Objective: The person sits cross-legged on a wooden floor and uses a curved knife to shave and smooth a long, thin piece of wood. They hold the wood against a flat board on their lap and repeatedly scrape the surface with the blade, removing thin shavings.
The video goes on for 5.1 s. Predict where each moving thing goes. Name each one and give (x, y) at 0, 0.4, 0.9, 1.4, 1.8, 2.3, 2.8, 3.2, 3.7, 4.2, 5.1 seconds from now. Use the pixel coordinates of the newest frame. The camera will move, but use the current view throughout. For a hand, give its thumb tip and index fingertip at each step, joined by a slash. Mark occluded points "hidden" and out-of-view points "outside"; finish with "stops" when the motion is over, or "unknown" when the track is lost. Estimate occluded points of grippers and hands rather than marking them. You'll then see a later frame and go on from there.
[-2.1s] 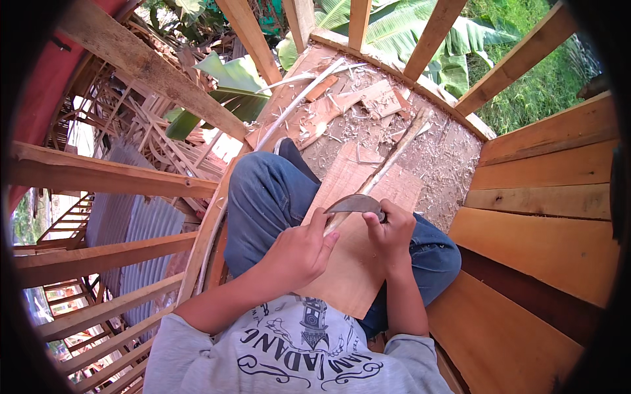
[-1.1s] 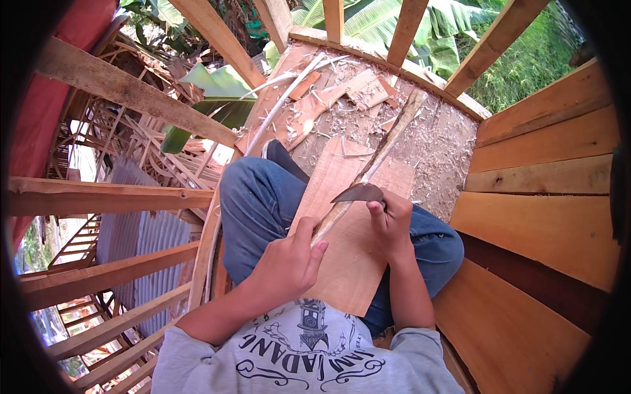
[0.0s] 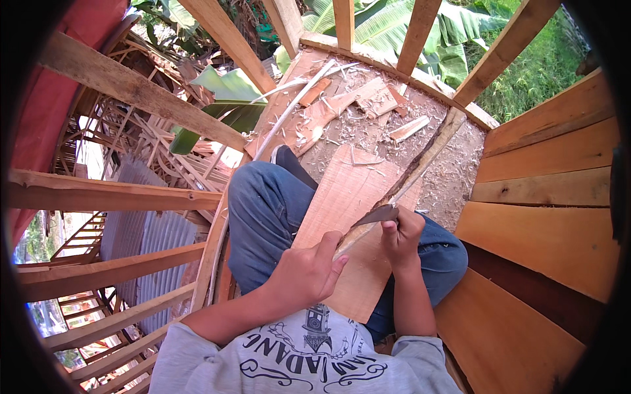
long whittled wooden stick: (389, 199) (387, 191) (384, 196) (370, 190) (384, 211) (393, 230) (392, 225) (341, 197) (338, 202) (357, 227) (374, 237)
curved knife: (385, 213) (382, 206) (374, 215) (360, 217) (395, 228) (394, 243) (369, 255) (471, 254) (379, 243) (369, 251) (387, 249)
left hand: (343, 255)/(336, 235) (342, 252)/(336, 231) (326, 247)/(326, 225) (320, 246)/(318, 229) (329, 259)/(333, 245) (323, 272)/(324, 257) (326, 268)/(326, 251) (288, 261)/(299, 272) (298, 259)/(301, 246) (310, 274)/(310, 254) (317, 284)/(317, 264)
right hand: (371, 223)/(385, 223) (377, 214)/(376, 218) (377, 225)/(379, 247) (357, 226)/(369, 242) (387, 234)/(386, 252) (381, 259)/(381, 277) (366, 277)/(370, 294) (443, 246)/(433, 267) (351, 264)/(351, 274) (357, 267)/(360, 264) (364, 269)/(363, 269)

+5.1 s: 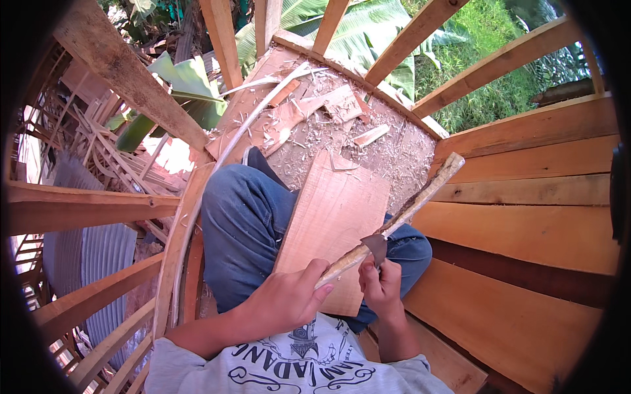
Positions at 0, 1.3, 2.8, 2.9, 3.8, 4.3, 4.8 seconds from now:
long whittled wooden stick: (377, 237) (371, 238) (365, 236) (364, 235) (371, 234) (371, 238) (354, 220)
curved knife: (378, 247) (369, 245) (362, 253) (354, 258) (356, 257) (391, 240) (393, 238)
left hand: (329, 288)/(324, 269) (322, 284)/(319, 267) (318, 292)/(315, 270) (317, 292)/(315, 270) (320, 289)/(314, 277) (319, 293)/(317, 282) (317, 281)/(314, 275)
right hand: (359, 267)/(357, 267) (354, 277)/(354, 277) (353, 288)/(352, 293) (351, 289)/(351, 295) (367, 280)/(367, 286) (384, 271)/(379, 269) (372, 259)/(369, 273)

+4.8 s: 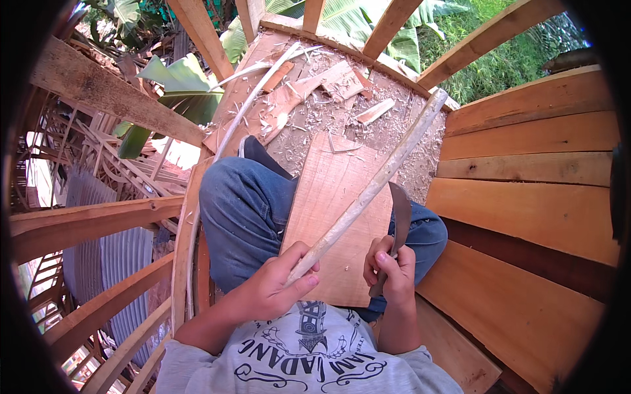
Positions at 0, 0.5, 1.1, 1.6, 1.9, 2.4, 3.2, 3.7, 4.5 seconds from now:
long whittled wooden stick: (356, 208) (360, 206) (364, 215) (371, 216) (363, 214) (331, 190) (352, 208) (346, 215) (363, 227)
curved knife: (401, 225) (358, 231) (392, 203) (384, 222) (377, 217) (391, 221) (366, 221) (326, 258) (353, 250)
left hand: (317, 277)/(314, 270) (323, 267)/(324, 259) (326, 285)/(324, 274) (327, 291)/(324, 282) (324, 290)/(321, 282) (303, 268)/(303, 266) (313, 282)/(311, 269) (307, 282)/(303, 259) (313, 288)/(312, 266)
right hand: (379, 250)/(377, 264) (348, 243)/(347, 257) (383, 212)/(388, 222) (370, 231)/(394, 225) (365, 225)/(393, 221) (390, 228)/(386, 240) (356, 232)/(375, 236) (341, 255)/(352, 249) (341, 264)/(356, 257)

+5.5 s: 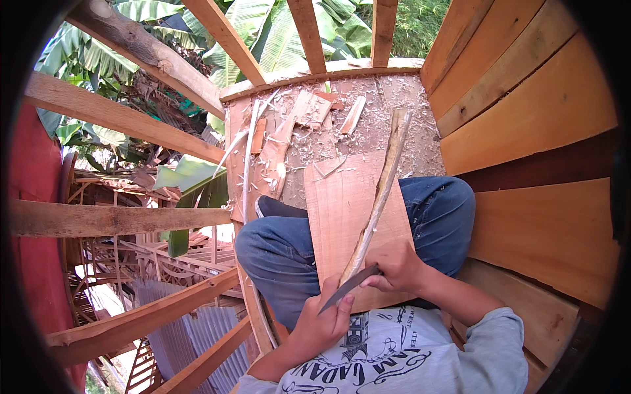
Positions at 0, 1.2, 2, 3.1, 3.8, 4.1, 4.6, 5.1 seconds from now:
long whittled wooden stick: (372, 225) (371, 226) (340, 220) (371, 227) (374, 211) (417, 236) (391, 219) (389, 227)
curved knife: (357, 280) (363, 269) (375, 132) (441, 145) (430, 196) (465, 151) (393, 236) (406, 222)
left hand: (349, 295)/(342, 279) (365, 303)/(347, 281) (349, 295)/(345, 284) (362, 303)/(368, 294) (365, 279)/(368, 271) (386, 296)/(391, 289) (357, 297)/(364, 283) (359, 300)/(353, 276)
right hand: (363, 264)/(370, 251) (373, 258)/(386, 254) (372, 146)/(380, 160) (415, 150)/(414, 167) (407, 195)/(420, 210) (460, 169)/(461, 185) (391, 245)/(417, 234) (389, 240)/(436, 218)

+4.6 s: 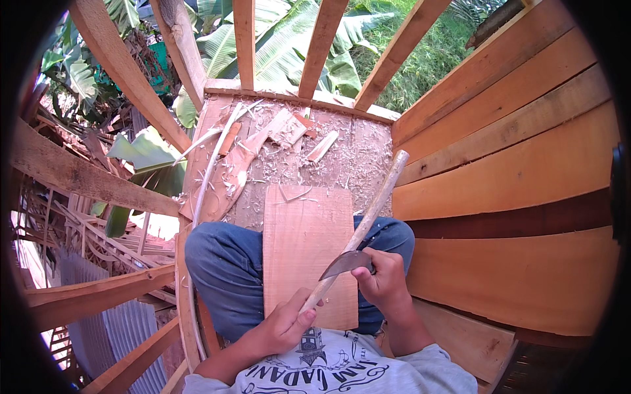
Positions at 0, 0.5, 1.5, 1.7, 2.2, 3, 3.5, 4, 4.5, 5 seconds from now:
long whittled wooden stick: (352, 245) (350, 251) (319, 254) (313, 269) (283, 262) (277, 263) (271, 265) (278, 263) stops
curved knife: (353, 260) (366, 250) (357, 218) (410, 191) (326, 225) (300, 256) (326, 219) (329, 227) (305, 259) (320, 241)
left hand: (313, 310)/(318, 300) (315, 314)/(311, 291) (291, 317)/(287, 304) (286, 322)/(284, 314) (260, 312)/(255, 300) (264, 322)/(255, 304) (265, 324)/(254, 305) (268, 327)/(257, 303) stops
right hand: (354, 267)/(372, 263) (351, 263)/(390, 251) (359, 223)/(372, 232) (403, 200)/(400, 218) (321, 239)/(341, 240) (309, 257)/(328, 253) (320, 239)/(336, 242) (330, 237)/(341, 241) (322, 251)/(332, 254) (342, 239)/(348, 251)

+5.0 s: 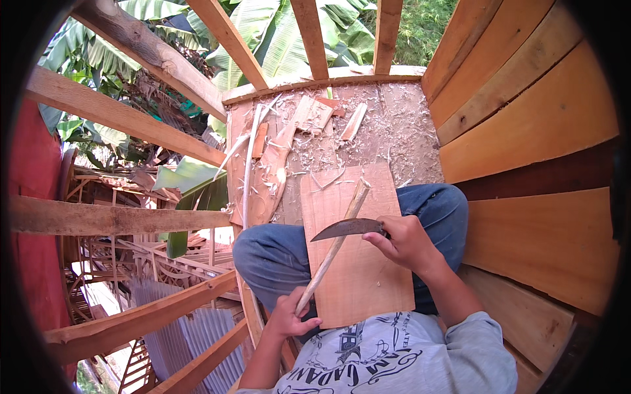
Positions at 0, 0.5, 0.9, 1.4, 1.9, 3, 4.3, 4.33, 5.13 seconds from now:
long whittled wooden stick: (331, 252) (335, 255) (333, 251) (334, 250) (341, 250) (344, 249) (357, 262) (357, 262) (372, 242)
curved knife: (358, 227) (429, 158) (371, 200) (440, 168) (381, 204) (406, 183) (385, 224) (386, 224) (381, 261)
left hand: (322, 321)/(313, 293) (323, 322)/(314, 295) (325, 319)/(315, 295) (324, 316)/(312, 298) (326, 318)/(314, 299) (326, 316)/(316, 297) (360, 303)/(372, 276) (360, 305)/(370, 275) (357, 304)/(353, 305)
right hand: (378, 222)/(391, 231) (415, 181)/(414, 206) (371, 212)/(384, 221) (413, 181)/(417, 204) (381, 214)/(399, 218) (402, 196)/(411, 207) (365, 249)/(367, 257) (365, 250)/(367, 256) (371, 271)/(396, 262)

